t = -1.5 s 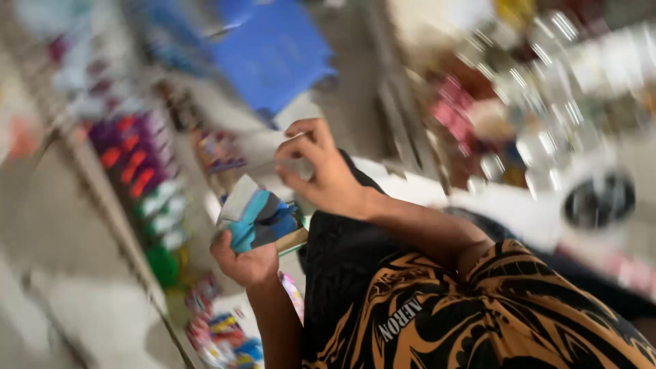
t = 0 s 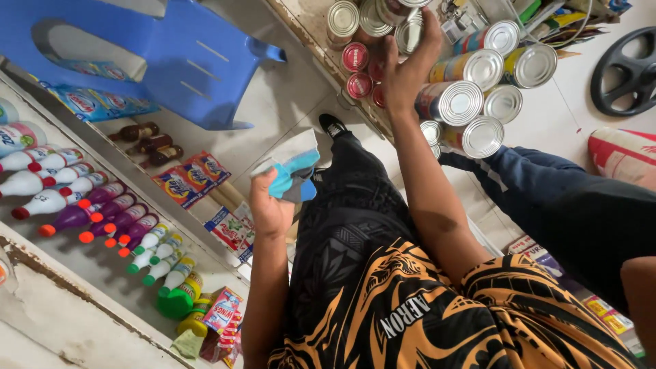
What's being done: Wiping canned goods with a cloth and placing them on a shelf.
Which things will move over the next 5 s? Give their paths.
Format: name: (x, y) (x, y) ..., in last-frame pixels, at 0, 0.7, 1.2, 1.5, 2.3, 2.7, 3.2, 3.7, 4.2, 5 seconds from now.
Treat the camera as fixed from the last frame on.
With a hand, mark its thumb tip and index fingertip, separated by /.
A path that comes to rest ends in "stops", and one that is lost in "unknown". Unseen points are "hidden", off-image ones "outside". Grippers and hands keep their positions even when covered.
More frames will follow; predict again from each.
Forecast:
blue and grey cloth: (291, 172) (268, 166) outside outside outside outside outside outside outside outside
yellow-labelled tin can: (408, 35) (365, 21) outside outside outside outside outside outside outside outside
left hand: (271, 172)/(295, 155) (246, 174)/(262, 155) outside outside outside outside outside outside outside outside
right hand: (390, 38)/(426, 12) (349, 32)/(380, 1) outside outside outside outside outside outside outside outside

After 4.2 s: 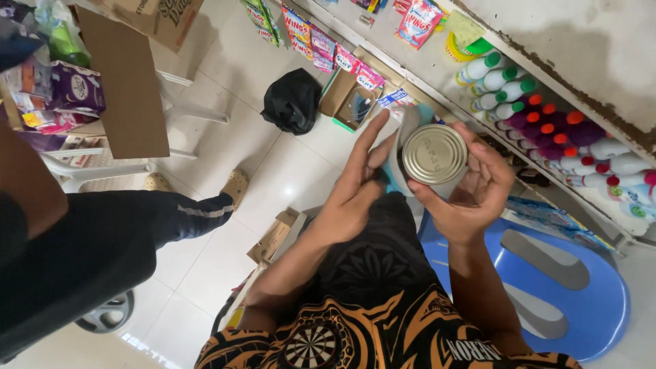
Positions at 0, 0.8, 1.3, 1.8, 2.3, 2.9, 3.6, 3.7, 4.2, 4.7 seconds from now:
blue and grey cloth: (403, 144) (405, 173) (410, 192) (399, 186) (389, 201) (394, 171) (403, 213) (405, 201) (396, 197) (405, 236)
yellow-labelled tin can: (435, 156) (438, 171) (431, 166) (417, 165) (409, 176) (425, 163) (432, 212) (432, 198) (424, 191) (434, 236)
left hand: (376, 198)/(390, 115) (409, 209)/(411, 140) (432, 206)/(411, 118) (425, 209)/(403, 122) (418, 233)/(409, 133) (451, 206)/(419, 120) (435, 264)/(455, 172) (442, 248)/(449, 154) (438, 227)/(429, 145) (424, 272)/(449, 202)
right hand: (412, 184)/(475, 150) (427, 214)/(485, 155) (450, 214)/(462, 133) (417, 202)/(457, 141) (400, 220)/(448, 153) (467, 181)/(434, 150) (439, 219)/(422, 156) (451, 191)/(427, 155) (436, 196)/(417, 178) (453, 243)/(426, 223)

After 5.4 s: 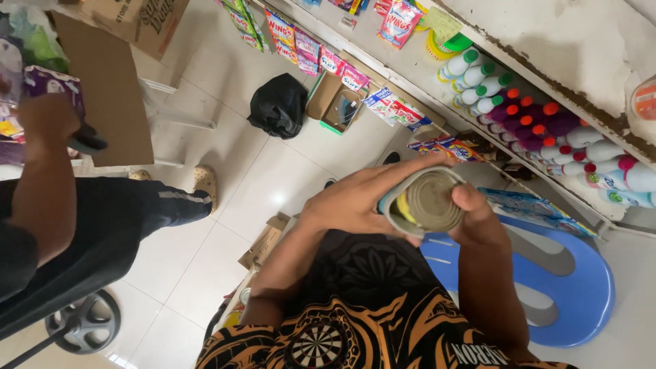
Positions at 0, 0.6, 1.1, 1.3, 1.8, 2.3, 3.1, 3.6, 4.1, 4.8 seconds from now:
blue and grey cloth: (387, 205) (404, 177) (398, 177) (396, 171) (392, 168) (403, 183) (411, 193) (402, 232) (390, 199) (385, 187)
yellow-labelled tin can: (428, 201) (439, 161) (434, 159) (434, 161) (437, 151) (431, 174) (438, 182) (430, 225) (421, 196) (413, 181)
left hand: (417, 248)/(439, 155) (436, 214)/(437, 118) (425, 193)/(429, 120) (419, 178)/(431, 121) (385, 198)/(417, 107) (435, 229)/(436, 125) (446, 212)/(447, 136) (433, 261)/(458, 189) (430, 232)/(434, 158) (435, 211)/(420, 137)
right hand: (451, 194)/(412, 193) (468, 159)/(431, 158) (465, 153)/(426, 154) (467, 154)/(426, 157) (481, 151)/(431, 139) (435, 193)/(426, 169) (432, 198)/(426, 177) (431, 241)/(410, 199) (420, 212)/(416, 160) (421, 189)/(419, 142)

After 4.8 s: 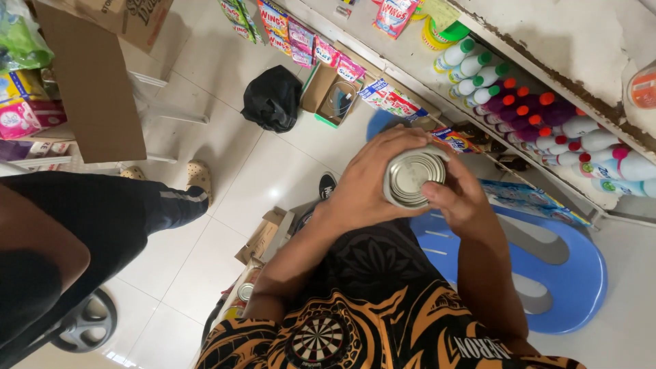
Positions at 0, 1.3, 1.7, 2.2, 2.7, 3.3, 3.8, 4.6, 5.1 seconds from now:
blue and grey cloth: (387, 184) (391, 198) (389, 199) (387, 196) (389, 196) (397, 207) (390, 203) (391, 192) (402, 186)
yellow-labelled tin can: (415, 178) (419, 189) (418, 188) (417, 186) (418, 187) (425, 200) (418, 195) (417, 176) (435, 172)
left hand: (438, 209)/(424, 135) (430, 232)/(435, 152) (429, 231)/(432, 152) (426, 227)/(429, 150) (428, 227)/(432, 150) (436, 245)/(449, 165) (425, 231)/(433, 155) (431, 235)/(415, 135) (403, 187)/(412, 150)
right hand: (423, 187)/(420, 140) (437, 194)/(432, 149) (435, 195)/(431, 149) (433, 192)/(429, 148) (434, 192)/(430, 150) (435, 196)/(423, 164) (424, 208)/(416, 176) (426, 185)/(423, 151) (457, 172)/(433, 155)

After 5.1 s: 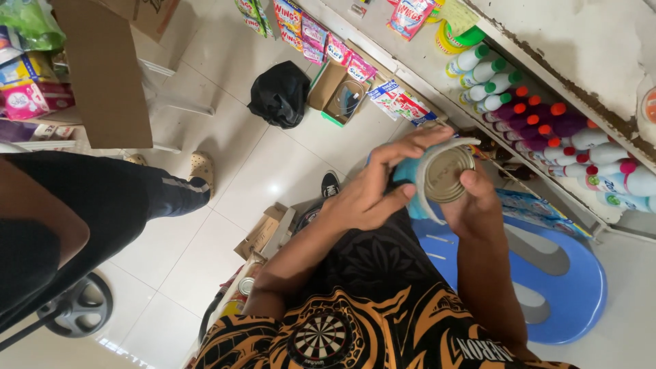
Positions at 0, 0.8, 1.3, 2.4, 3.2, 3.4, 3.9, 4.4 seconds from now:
blue and grey cloth: (413, 184) (407, 188) (400, 189) (405, 179) (403, 188) (410, 188) (413, 179) (393, 146)
yellow-labelled tin can: (443, 173) (433, 187) (428, 187) (434, 167) (435, 175) (441, 172) (440, 167) (431, 146)
left hand: (414, 186)/(424, 149) (442, 219)/(446, 145) (441, 226)/(444, 145) (438, 201)/(428, 131) (445, 206)/(434, 137) (446, 209)/(441, 133) (416, 162)/(445, 126) (357, 128)/(392, 102)
right hand: (465, 174)/(442, 156) (444, 188)/(423, 160) (437, 194)/(427, 147) (458, 146)/(437, 160) (433, 182)/(436, 144) (439, 174)/(443, 135) (447, 175)/(454, 140) (467, 158)/(466, 121)

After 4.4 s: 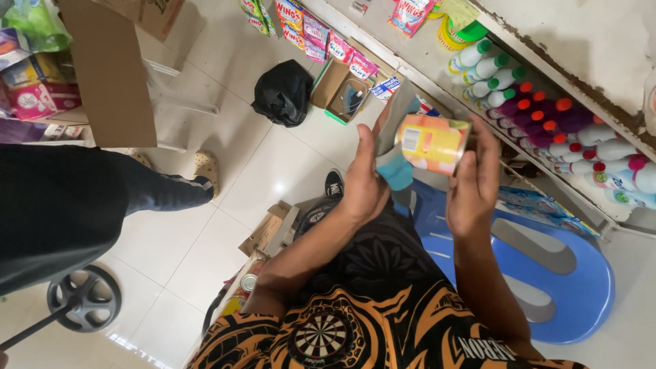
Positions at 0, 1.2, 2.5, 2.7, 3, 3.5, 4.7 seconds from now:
blue and grey cloth: (395, 144) (392, 153) (408, 147) (398, 155) (397, 146) (392, 136) (405, 139)
yellow-labelled tin can: (434, 144) (426, 175) (435, 182) (443, 182) (445, 163) (440, 172) (436, 157)
left hand: (357, 125)/(394, 99) (364, 172)/(404, 96) (380, 216)/(372, 103) (384, 231)/(407, 112) (389, 215)/(404, 111) (388, 199)/(407, 102) (380, 202)/(397, 96)
right hand: (469, 156)/(470, 118) (420, 214)/(466, 148) (423, 219)/(466, 152) (436, 229)/(484, 150) (440, 200)/(485, 133) (431, 215)/(477, 142) (425, 195)/(468, 129)

